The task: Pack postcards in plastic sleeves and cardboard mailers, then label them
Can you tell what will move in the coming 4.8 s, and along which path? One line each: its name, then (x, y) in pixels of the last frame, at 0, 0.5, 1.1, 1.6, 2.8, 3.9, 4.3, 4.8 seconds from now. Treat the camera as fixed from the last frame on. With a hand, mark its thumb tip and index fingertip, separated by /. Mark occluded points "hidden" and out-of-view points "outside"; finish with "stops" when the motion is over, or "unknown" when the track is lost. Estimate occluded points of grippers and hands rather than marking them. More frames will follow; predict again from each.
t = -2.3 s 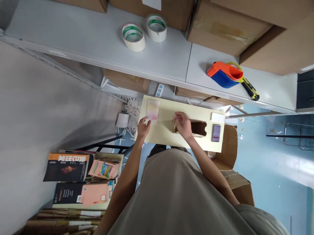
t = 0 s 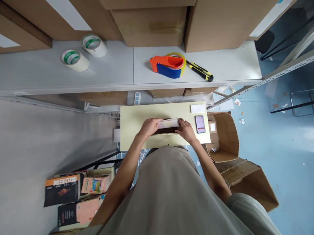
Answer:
pastel postcard in plastic sleeve: (168, 123) (170, 127) (162, 128) hidden hidden hidden hidden hidden
left hand: (159, 124)/(164, 121) (162, 129)/(168, 127) (151, 133)/(148, 124) (160, 134)/(156, 125) (156, 126)/(155, 121) (154, 132)/(154, 128) (152, 128)/(154, 127) (150, 127)/(151, 127)
right hand: (176, 130)/(176, 121) (177, 130)/(177, 121) (181, 129)/(179, 122) (170, 131)/(170, 124) (172, 127)/(172, 115) (176, 133)/(176, 128) stops

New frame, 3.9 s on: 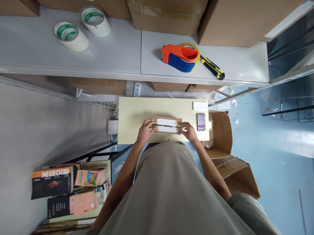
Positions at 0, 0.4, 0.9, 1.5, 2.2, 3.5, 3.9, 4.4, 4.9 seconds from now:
small brown cardboard box: (167, 125) (167, 123) (167, 123) (167, 120) (167, 120) (167, 120) (167, 120) (167, 119) (174, 120)
orange and blue tape dispenser: (181, 57) (181, 57) (181, 57) (181, 57) (177, 63) hidden (153, 133) (151, 133) (159, 124)
left hand: (156, 127)/(156, 122) (154, 122)/(156, 121) (152, 121)/(153, 121) (154, 114)/(154, 112) (163, 91)/(163, 85) (134, 131)/(144, 131) (128, 136)/(137, 133) (141, 128)/(146, 129) (147, 119)/(150, 122)
right hand: (179, 129)/(178, 124) (179, 124)/(178, 123) (179, 124)/(179, 124) (182, 115)/(182, 114) (177, 75)/(180, 66) unknown

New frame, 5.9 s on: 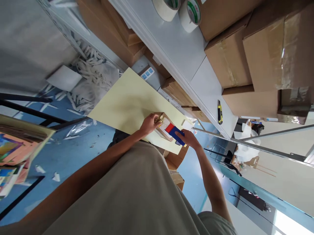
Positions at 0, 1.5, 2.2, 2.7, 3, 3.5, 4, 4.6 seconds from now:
small brown cardboard box: (165, 127) (156, 126) (151, 125) (153, 125) (157, 126) (164, 129) (164, 129) (160, 125)
orange and blue tape dispenser: (176, 134) (176, 139) (174, 140) (173, 138) (182, 136) (217, 101) (212, 97) (212, 97)
left hand: (160, 122)/(159, 118) (154, 120)/(155, 114) (146, 117)/(145, 113) (147, 117)/(146, 110) (151, 117)/(150, 106) (213, 118)/(222, 112) (162, 112)/(162, 105) (147, 120)/(148, 118)
right hand: (175, 132)/(180, 137) (176, 137)/(177, 140) (172, 139)/(175, 140) (170, 137)/(172, 138) (183, 135)/(183, 138) (213, 110)/(216, 105) (199, 119)/(206, 113) (167, 131)/(166, 135)

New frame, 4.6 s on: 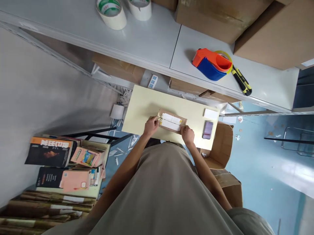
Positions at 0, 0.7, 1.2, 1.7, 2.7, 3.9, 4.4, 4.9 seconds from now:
white adhesive label: (211, 114) (211, 114) (211, 114) (211, 114) (211, 114) (214, 113) (223, 115) (223, 116)
left hand: (157, 120)/(159, 118) (157, 120)/(159, 119) (160, 126)/(163, 125) (168, 118)/(170, 114) (202, 118)/(202, 114) (212, 114)/(209, 113) (216, 120)/(218, 114) (212, 121)/(216, 115)
right hand: (182, 126)/(183, 130) (184, 129)/(182, 132) (186, 136)/(184, 133) (204, 128)/(202, 126) (214, 118)/(213, 117) (212, 118)/(214, 113) (225, 116)/(223, 117) (229, 117)/(223, 119)

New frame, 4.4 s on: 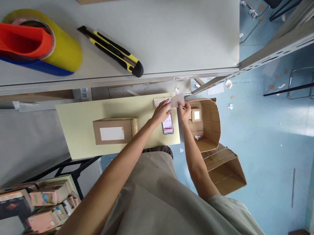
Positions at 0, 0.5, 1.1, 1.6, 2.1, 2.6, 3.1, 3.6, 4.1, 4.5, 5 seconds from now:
white adhesive label: (178, 101) (183, 101) (173, 119) (149, 131) (83, 154) outside outside outside outside outside outside
left hand: (171, 110)/(173, 102) (170, 112)/(174, 102) (164, 116)/(169, 122) (137, 147)/(139, 147) (57, 180)/(66, 175) outside outside outside outside outside outside
right hand: (180, 102)/(180, 103) (188, 101)/(185, 104) (171, 125)/(172, 122) (147, 140)/(150, 136) (87, 162)/(93, 157) (0, 198)/(18, 185) outside outside outside outside outside

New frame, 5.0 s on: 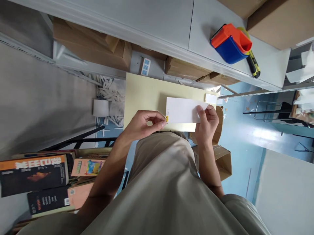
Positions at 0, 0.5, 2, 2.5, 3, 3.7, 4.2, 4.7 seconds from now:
white adhesive label: (185, 110) (173, 113) (196, 108) (209, 112) (217, 113) (220, 107) (217, 109) (198, 110)
left hand: (169, 124)/(164, 126) (166, 123)/(164, 126) (96, 91)/(84, 82) (187, 122)/(186, 110) (211, 115)/(202, 114) (213, 118)/(207, 107) (213, 114)/(204, 113) (194, 114)/(188, 114)
right hand: (199, 107)/(199, 108) (184, 112)/(186, 106) (209, 108)/(207, 112) (218, 111)/(217, 115) (231, 109)/(226, 113) (231, 106)/(229, 110) (227, 108)/(224, 110) (216, 111)/(214, 110)

